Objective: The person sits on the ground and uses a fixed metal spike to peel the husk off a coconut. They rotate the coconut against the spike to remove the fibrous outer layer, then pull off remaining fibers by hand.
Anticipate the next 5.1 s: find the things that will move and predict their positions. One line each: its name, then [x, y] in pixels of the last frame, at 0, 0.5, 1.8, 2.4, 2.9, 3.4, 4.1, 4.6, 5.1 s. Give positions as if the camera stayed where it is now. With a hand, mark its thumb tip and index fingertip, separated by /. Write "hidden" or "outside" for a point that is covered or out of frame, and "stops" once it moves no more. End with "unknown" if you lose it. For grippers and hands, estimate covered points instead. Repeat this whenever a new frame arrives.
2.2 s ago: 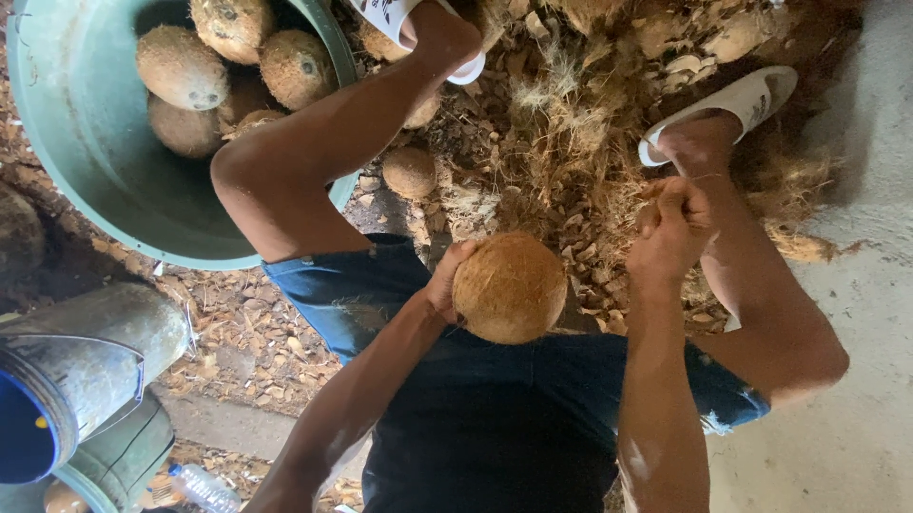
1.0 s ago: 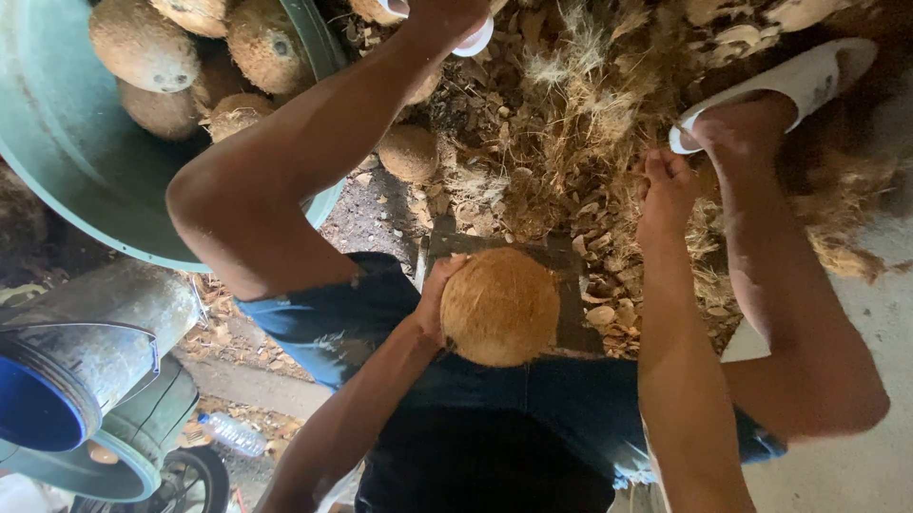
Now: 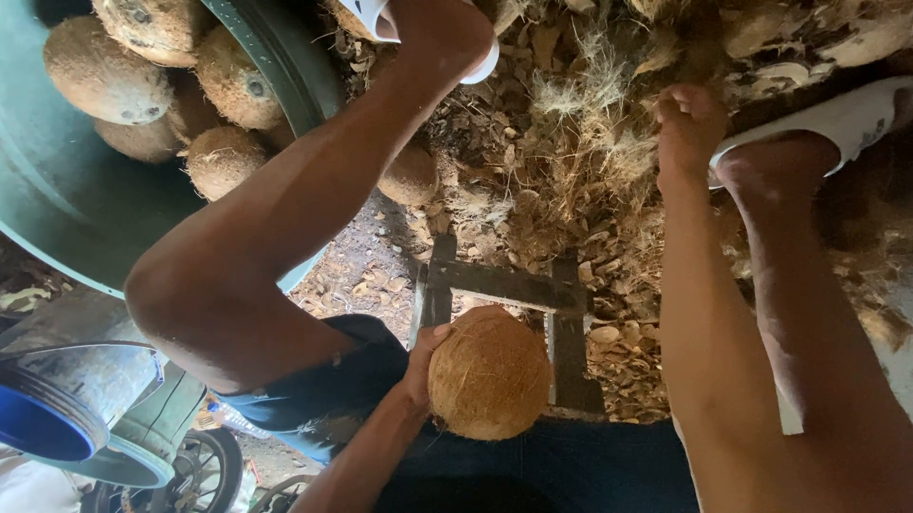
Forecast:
brown dehusked coconut: [489, 373] [488, 367] [539, 477] [518, 491] [526, 460] [528, 491] outside [521, 504] [525, 492]
left hand: [450, 320]/[504, 310] [445, 320]/[499, 309] outside/[517, 395] [478, 455]/[500, 363] [485, 467]/[505, 369] [482, 502]/[520, 394] outside/[534, 434] outside/[531, 417] [494, 505]/[521, 392]
right hand: [664, 96]/[661, 92] [667, 98]/[704, 101] outside/[619, 403] outside outside [652, 489]/[634, 480] outside outside outside

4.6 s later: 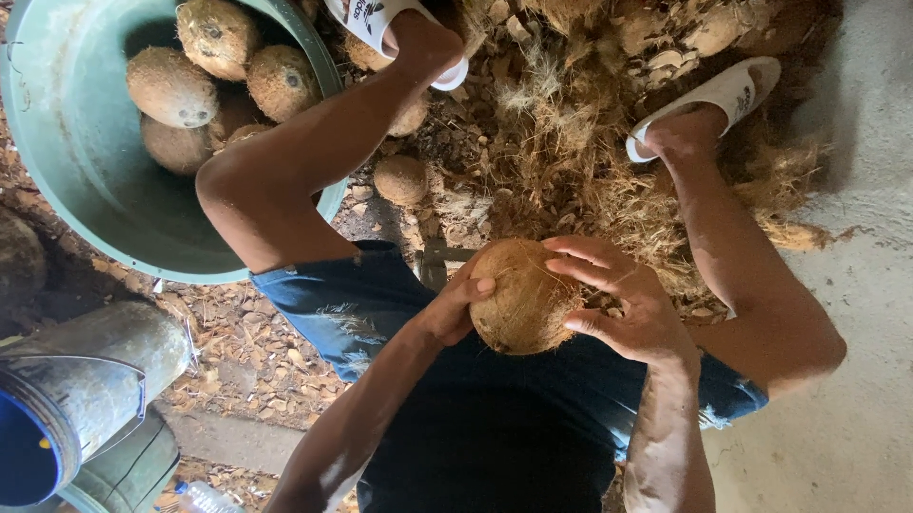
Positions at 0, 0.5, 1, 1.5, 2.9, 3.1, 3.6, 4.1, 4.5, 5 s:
brown dehusked coconut: [525, 296] [528, 306] [530, 311] [527, 311] [517, 307] [517, 304] [514, 301] [516, 302] [513, 304] [513, 311]
left hand: [493, 282]/[524, 240] [503, 289]/[514, 239] [510, 298]/[525, 249] [519, 297]/[528, 241] [494, 291]/[518, 245] [498, 290]/[514, 247] [480, 279]/[516, 239] [494, 279]/[506, 243] [482, 282]/[505, 244] [479, 303]/[518, 250]
right hand: [562, 322]/[550, 265] [555, 278]/[541, 248] [542, 270]/[520, 255] [539, 249]/[541, 256] [601, 239]/[577, 225] [660, 260]/[585, 221] [556, 323]/[552, 255] [559, 266]/[556, 265] [580, 241]/[572, 253] [615, 221]/[605, 228]

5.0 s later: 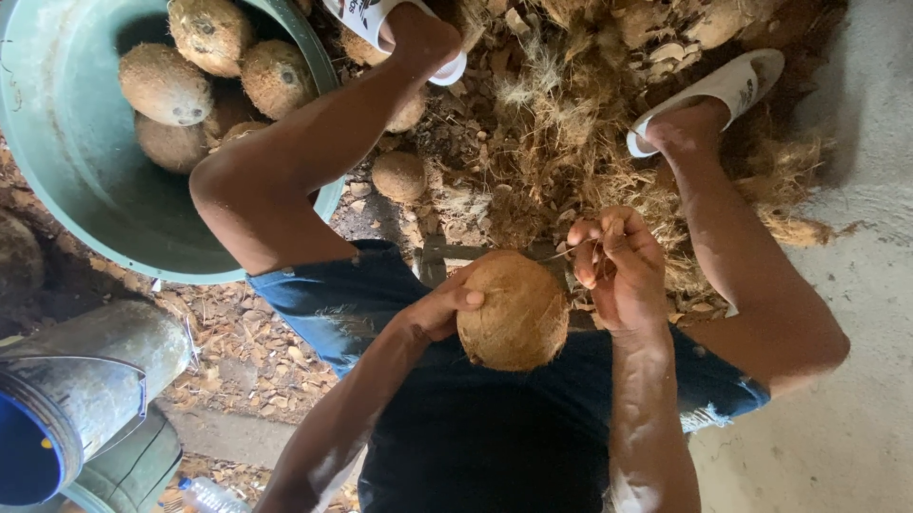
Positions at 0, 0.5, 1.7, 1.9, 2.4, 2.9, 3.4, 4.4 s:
brown dehusked coconut: [512, 311] [503, 315] [494, 280] [490, 266] [486, 240] [481, 238] [506, 243] [515, 275]
left hand: [478, 303]/[517, 249] [468, 277]/[518, 256] [453, 231]/[496, 239] [447, 228]/[491, 232] [444, 213]/[484, 210] [432, 210]/[481, 211] [434, 202]/[480, 197] [472, 244]/[505, 229]
right hand: [615, 219]/[605, 227] [540, 249]/[526, 238] [657, 101]/[645, 121] [649, 77]/[638, 91] [612, 55]/[607, 60] [583, 70]/[595, 46] [540, 292]/[535, 199] [557, 299]/[563, 255]

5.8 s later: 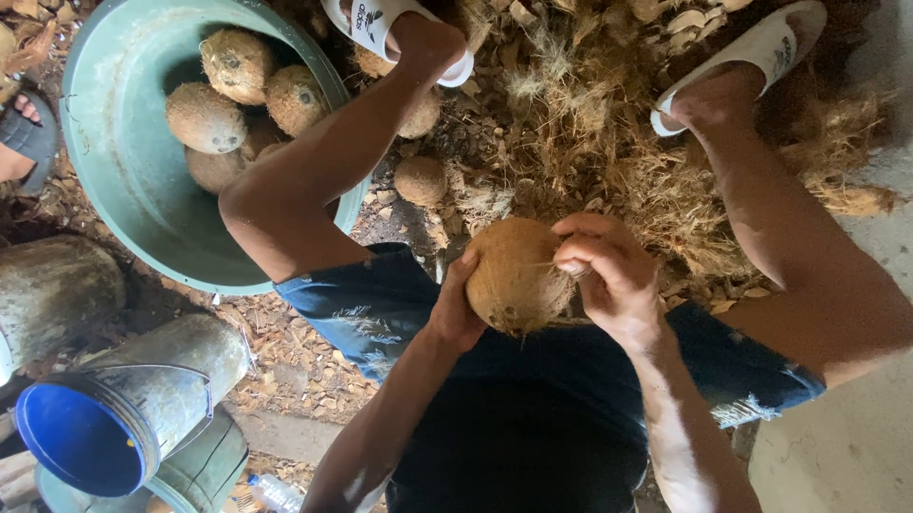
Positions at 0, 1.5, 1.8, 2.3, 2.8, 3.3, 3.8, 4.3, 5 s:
brown dehusked coconut: [519, 275] [490, 273] [492, 273] [496, 272] [493, 277] [499, 295] [485, 296] [501, 235] [483, 176]
left hand: [470, 245]/[508, 231] [433, 240]/[491, 232] [439, 243]/[496, 234] [450, 245]/[505, 234] [456, 247]/[510, 234] [458, 250]/[510, 236] [461, 243]/[511, 229] [459, 217]/[502, 194] [441, 155]/[487, 156]
right hand: [565, 247]/[552, 252] [580, 244]/[569, 238] [543, 291]/[540, 270] [549, 273]/[530, 280] [595, 238]/[584, 254] [621, 202]/[613, 207] [685, 163]/[675, 166] [665, 86]/[662, 95] [615, 71]/[606, 58]

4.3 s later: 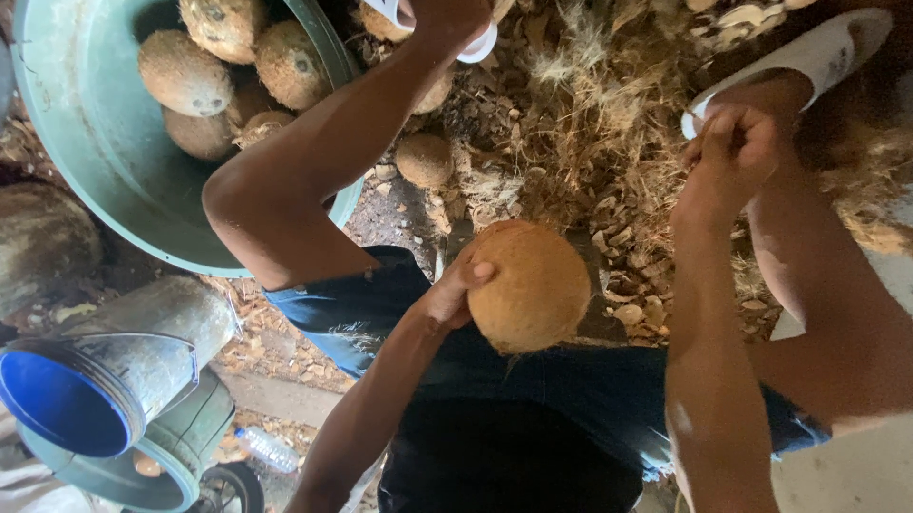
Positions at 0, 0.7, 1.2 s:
brown dehusked coconut: [528, 286] [508, 200] [514, 219]
left hand: [485, 270]/[531, 232] [463, 175]/[511, 169] [508, 223]/[501, 172]
right hand: [725, 115]/[719, 125] [658, 68]/[650, 53] [563, 125]/[584, 120]

